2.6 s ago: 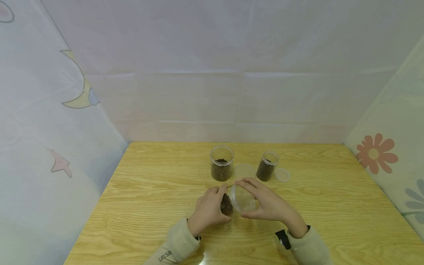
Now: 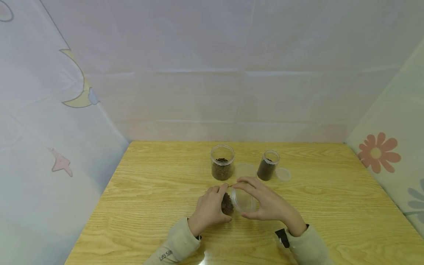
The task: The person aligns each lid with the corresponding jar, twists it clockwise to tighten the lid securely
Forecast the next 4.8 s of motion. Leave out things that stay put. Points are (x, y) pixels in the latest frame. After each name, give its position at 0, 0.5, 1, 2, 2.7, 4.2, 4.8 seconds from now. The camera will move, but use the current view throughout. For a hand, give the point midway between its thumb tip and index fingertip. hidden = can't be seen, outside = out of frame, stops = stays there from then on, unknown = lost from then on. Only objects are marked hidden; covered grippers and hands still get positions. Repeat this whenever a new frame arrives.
wide clear jar of coffee beans: (229, 202) (229, 202) (229, 202) (228, 202) (228, 202) (227, 199) (222, 196)
large translucent round lid: (246, 199) (245, 197) (245, 197) (244, 199) (244, 199) (234, 193) (224, 189)
left hand: (235, 203) (235, 203) (234, 203) (234, 203) (234, 202) (233, 200) (226, 197)
right hand: (241, 201) (240, 198) (240, 197) (242, 203) (241, 202) (253, 190) (254, 191)

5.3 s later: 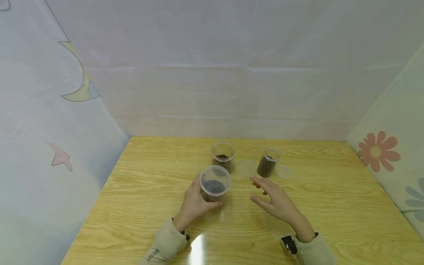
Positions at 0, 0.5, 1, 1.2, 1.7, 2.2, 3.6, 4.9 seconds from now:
wide clear jar of coffee beans: (213, 187) (206, 181) (201, 175) (200, 173) (196, 169) (191, 166) (180, 158) (176, 158)
large translucent round lid: (215, 180) (207, 173) (201, 169) (200, 167) (196, 163) (190, 160) (178, 151) (174, 151)
left hand: (219, 188) (211, 181) (206, 177) (204, 175) (201, 171) (195, 167) (184, 159) (179, 160)

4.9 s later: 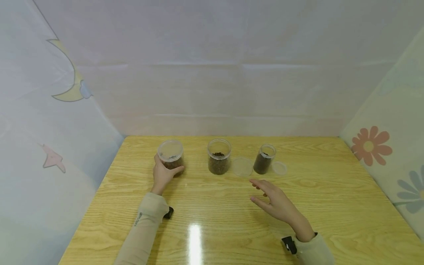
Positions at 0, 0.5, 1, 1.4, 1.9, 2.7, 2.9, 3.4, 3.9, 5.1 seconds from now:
left hand: (175, 159) (174, 160) (172, 162) (169, 168) (174, 178) (197, 187) (200, 189) (205, 189) (208, 186) (211, 167)

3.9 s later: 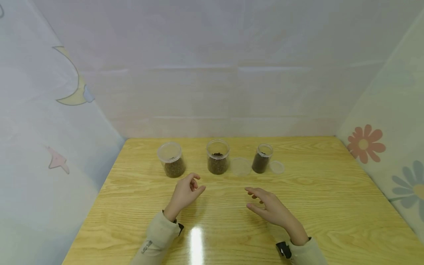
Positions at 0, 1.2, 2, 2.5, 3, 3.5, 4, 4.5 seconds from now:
left hand: (207, 184) (210, 167) (215, 159) (219, 156) stops

